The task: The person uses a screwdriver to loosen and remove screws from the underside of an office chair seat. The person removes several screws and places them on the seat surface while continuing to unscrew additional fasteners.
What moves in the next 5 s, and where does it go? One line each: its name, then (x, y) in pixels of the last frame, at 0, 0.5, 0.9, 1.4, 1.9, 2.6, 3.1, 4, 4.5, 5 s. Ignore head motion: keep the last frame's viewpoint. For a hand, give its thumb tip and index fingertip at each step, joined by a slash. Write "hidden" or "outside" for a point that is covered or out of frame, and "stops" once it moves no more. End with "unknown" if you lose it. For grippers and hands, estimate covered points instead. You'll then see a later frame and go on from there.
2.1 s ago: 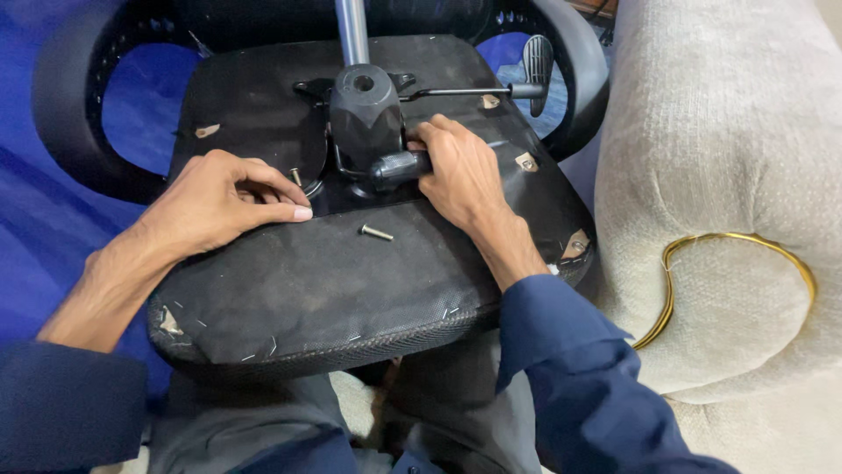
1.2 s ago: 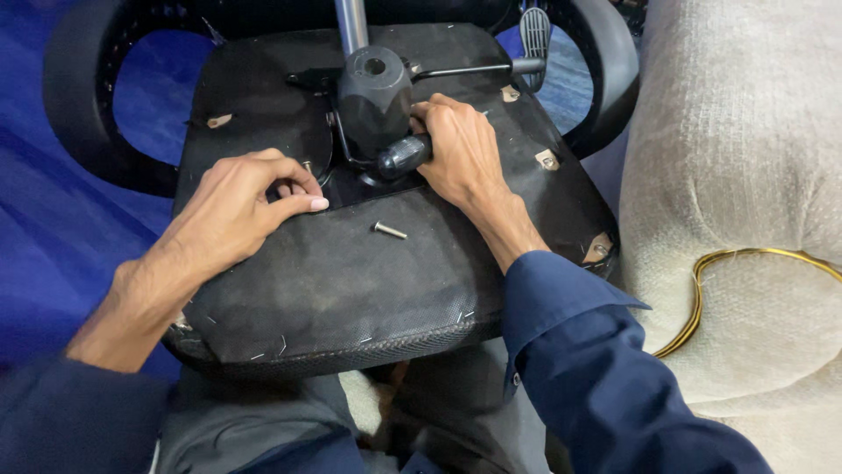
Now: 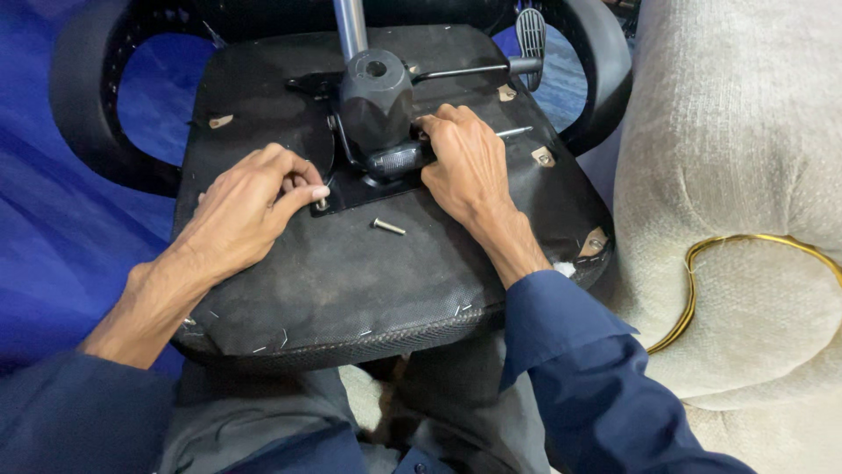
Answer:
black-handled screwdriver: (432, 150) (437, 156) (450, 161) (468, 164) (507, 148) (503, 165) (459, 240) (611, 107) (558, 111) (536, 103)
black office chair: (382, 200) (382, 200) (382, 200) (382, 200) (382, 200) (373, 203) (342, 201) (334, 198) stops
silver screw: (322, 201) (348, 188) (346, 233) stops
left hand: (321, 191)/(310, 185) (347, 172)/(333, 167) (409, 197)/(376, 175) (401, 179)/(328, 114) (404, 162)/(365, 139) (403, 148)/(360, 125) (395, 160)/(361, 142) (472, 213)/(467, 170) (482, 200)/(486, 177) (469, 195)/(479, 180)
right hand: (438, 158)/(422, 122) (447, 167)/(425, 125) (451, 170)/(436, 137) (472, 171)/(450, 140) (483, 110)/(513, 98) (477, 146)/(529, 142) (433, 223)/(501, 183) (593, 70)/(543, 125) (573, 99)/(537, 87) (543, 103)/(508, 116)

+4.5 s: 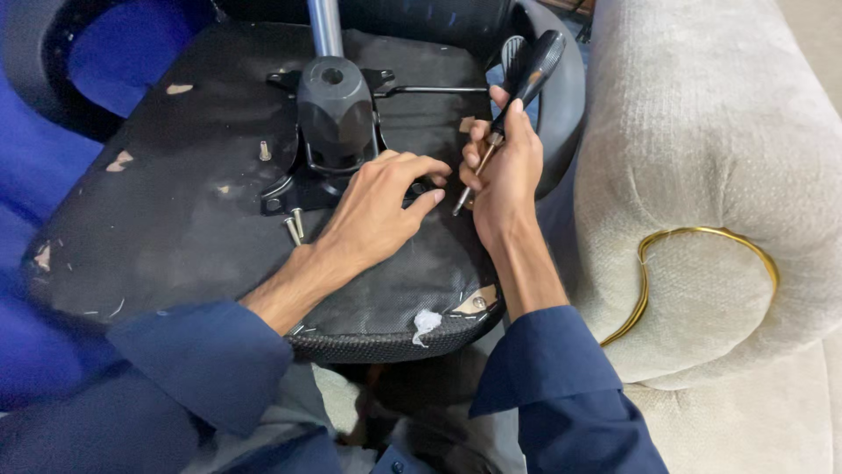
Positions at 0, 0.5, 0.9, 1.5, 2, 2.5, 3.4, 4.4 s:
black-handled screwdriver: (510, 112) (490, 105) (491, 101) (503, 100) (527, 80) (532, 81) (514, 75) (518, 82)
chair tilt mechanism with metal post: (335, 118) (335, 118) (335, 118) (335, 117) (364, 125) (377, 128) stops
left hand: (439, 196)/(443, 174) (427, 191)/(436, 176) (421, 177)/(413, 160) (367, 154)/(329, 119) (394, 169)/(364, 123) (395, 177)/(377, 122) (471, 183)/(473, 161) (481, 177)/(479, 157)
right hand: (523, 101)/(492, 89) (497, 104)/(465, 116) (493, 103)/(464, 111) (515, 108)/(482, 102) (516, 97)/(522, 70) (527, 95)/(532, 62) (497, 93)/(500, 80) (504, 99)/(520, 79)

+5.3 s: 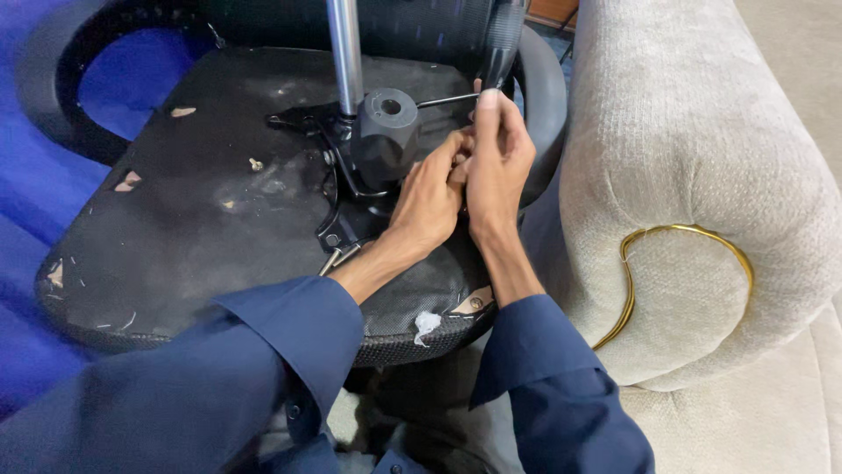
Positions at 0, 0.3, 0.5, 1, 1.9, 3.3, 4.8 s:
black-handled screwdriver: (493, 82) (487, 89) (491, 99) (477, 93) (498, 88) (502, 93) (485, 84)
left hand: (466, 159)/(474, 143) (466, 161)/(471, 143) (469, 165)/(472, 148) (468, 171)/(467, 147) (447, 144)/(463, 135) (468, 201)/(469, 153) (472, 162)/(483, 152)
right hand: (489, 101)/(474, 91) (476, 107)/(487, 93) (470, 106)/(501, 91) (476, 108)/(486, 93) (500, 96)/(484, 85) (505, 97)/(489, 83) (485, 85)/(472, 77)

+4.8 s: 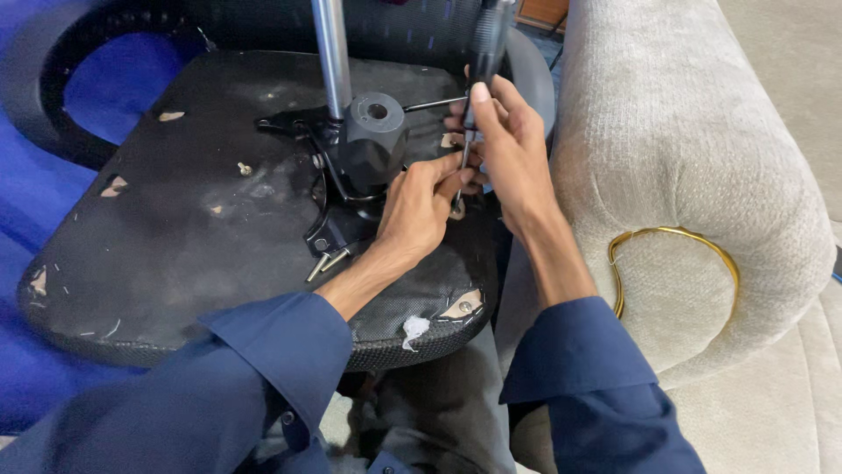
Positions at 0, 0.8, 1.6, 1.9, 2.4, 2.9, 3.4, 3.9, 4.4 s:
black-handled screwdriver: (478, 92) (463, 98) (460, 97) (469, 100) (470, 99) (464, 99) (466, 97) (463, 98) (474, 98)
left hand: (465, 171)/(476, 160) (458, 164)/(466, 165) (461, 161)/(471, 164) (462, 164)/(458, 171) (469, 171)/(453, 158) (469, 165)/(463, 158) (466, 165)/(469, 156) (467, 165)/(476, 151) (466, 167)/(479, 164)
right hand: (477, 94)/(464, 84) (456, 102)/(448, 85) (445, 106)/(445, 105) (437, 121)/(458, 110) (436, 109)/(460, 95) (443, 106)/(458, 79) (448, 106)/(452, 97) (454, 107)/(459, 80) (459, 103)/(462, 98)

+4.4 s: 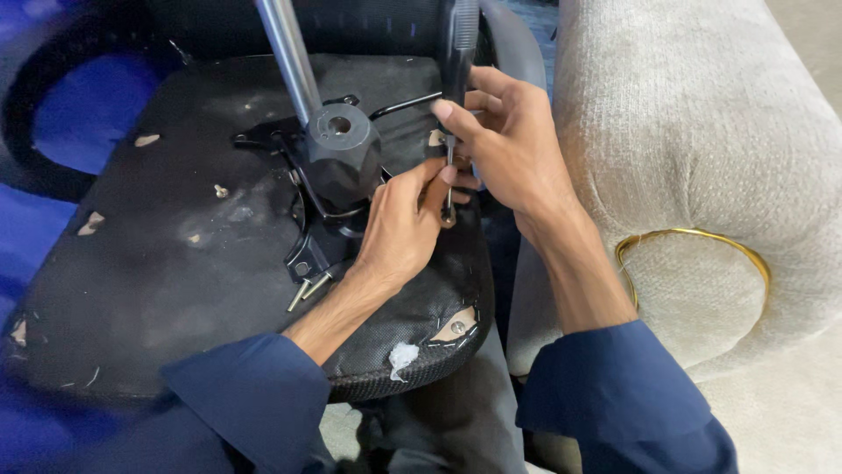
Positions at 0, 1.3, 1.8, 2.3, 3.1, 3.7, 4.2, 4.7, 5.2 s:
black-handled screwdriver: (454, 95) (461, 100) (460, 94) (453, 92) (452, 96) (450, 95) (440, 94) (434, 93) (420, 111)
left hand: (451, 170)/(467, 165) (464, 177)/(458, 175) (461, 175)/(447, 163) (458, 171)/(458, 160) (450, 169)/(455, 170) (444, 170)/(457, 164) (439, 168)/(448, 165) (442, 173)/(450, 168) (446, 177)/(443, 163)
right hand: (435, 102)/(441, 95) (423, 117)/(449, 120) (432, 102)/(456, 89) (436, 106)/(441, 93) (428, 110)/(448, 92) (435, 101)/(455, 80) (412, 94)/(432, 87) (398, 101)/(418, 86) (388, 123)/(415, 84)

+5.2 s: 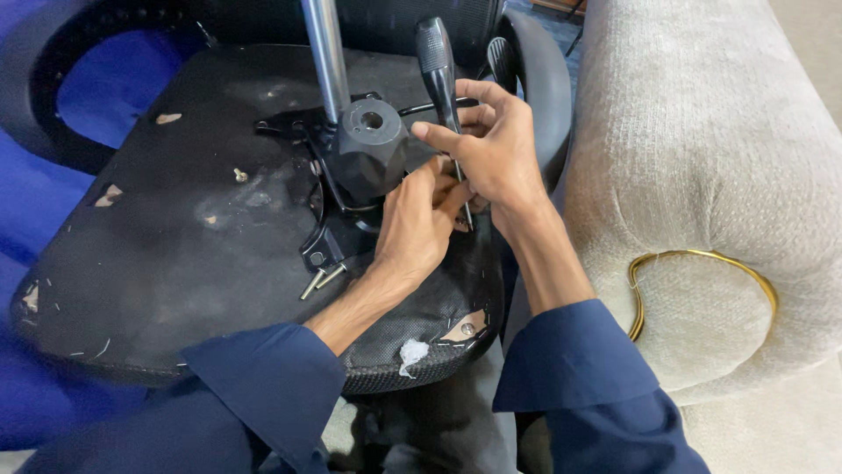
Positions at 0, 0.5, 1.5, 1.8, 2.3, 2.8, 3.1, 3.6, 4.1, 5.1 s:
black-handled screwdriver: (449, 116) (491, 85) (478, 94) (479, 98) (483, 97) (465, 102) (472, 100) (468, 99) (485, 101) (473, 99)
left hand: (469, 182)/(466, 168) (440, 164)/(458, 159) (452, 158)/(466, 167) (463, 169)/(472, 168) (468, 191)/(478, 174) (470, 179)/(473, 170) (463, 185)/(463, 175) (467, 175)/(473, 174) (471, 181)/(475, 169) (479, 185)/(477, 170)
right hand: (417, 125)/(445, 88) (475, 66)/(469, 65) (455, 88)/(466, 69) (452, 93)/(481, 67) (466, 74)/(485, 61) (440, 109)/(468, 93) (451, 104)/(453, 99) (453, 94)/(450, 89) (455, 108)/(488, 115) (442, 110)/(473, 93)

